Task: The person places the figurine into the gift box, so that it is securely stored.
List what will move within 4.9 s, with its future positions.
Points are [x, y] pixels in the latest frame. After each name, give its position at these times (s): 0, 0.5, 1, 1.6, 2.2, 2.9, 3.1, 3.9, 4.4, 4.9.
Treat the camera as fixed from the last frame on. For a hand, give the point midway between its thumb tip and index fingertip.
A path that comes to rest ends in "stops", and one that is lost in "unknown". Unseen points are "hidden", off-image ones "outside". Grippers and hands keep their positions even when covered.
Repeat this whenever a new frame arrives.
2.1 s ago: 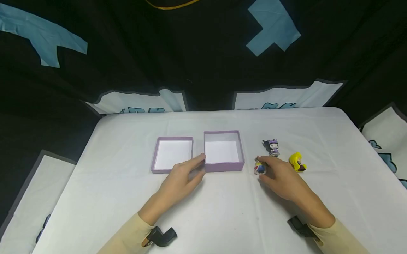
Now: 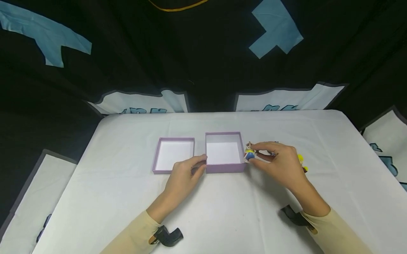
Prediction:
small yellow and blue figurine: [249, 153] [233, 152] [220, 154] [212, 158] stops
right hand: [245, 154] [228, 154] [215, 155] [207, 159] [209, 161] [230, 146] [243, 141] [270, 146] [268, 150] [267, 150]

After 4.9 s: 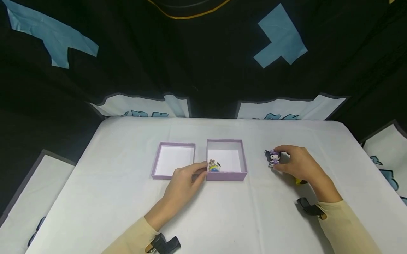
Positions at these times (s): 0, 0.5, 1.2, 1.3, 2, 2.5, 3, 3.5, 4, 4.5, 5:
purple Kuromi figurine: [273, 159] [268, 159] [249, 152] [244, 152] [227, 156] [223, 155] stops
right hand: [268, 158] [262, 159] [244, 152] [239, 152] [222, 155] [217, 156] [217, 157] [219, 158] [232, 150] [257, 151] [277, 159]

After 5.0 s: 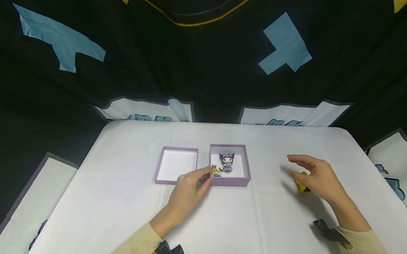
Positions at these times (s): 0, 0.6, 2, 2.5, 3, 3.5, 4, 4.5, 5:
yellow-haired princess figurine: [302, 182] [303, 181] [282, 176] [269, 171] [250, 167] [241, 167] stops
right hand: [281, 165] [294, 179] [274, 173] [260, 167] [242, 164] [232, 166] [231, 168] stops

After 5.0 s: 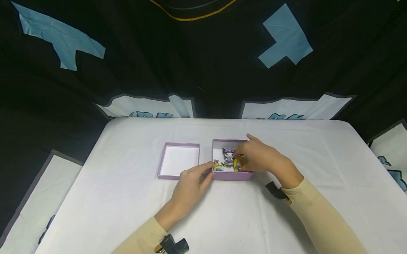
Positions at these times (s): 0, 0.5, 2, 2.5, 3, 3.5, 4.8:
purple gift box lid: [179, 161] [179, 161] [182, 162] [178, 157] [195, 149] [225, 140] [235, 153]
left hand: [209, 167] [210, 168] [166, 160] [162, 153] [175, 148] [201, 138] [215, 166]
right hand: [232, 164] [229, 162] [185, 175] [185, 167] [208, 158] [244, 140] [247, 162]

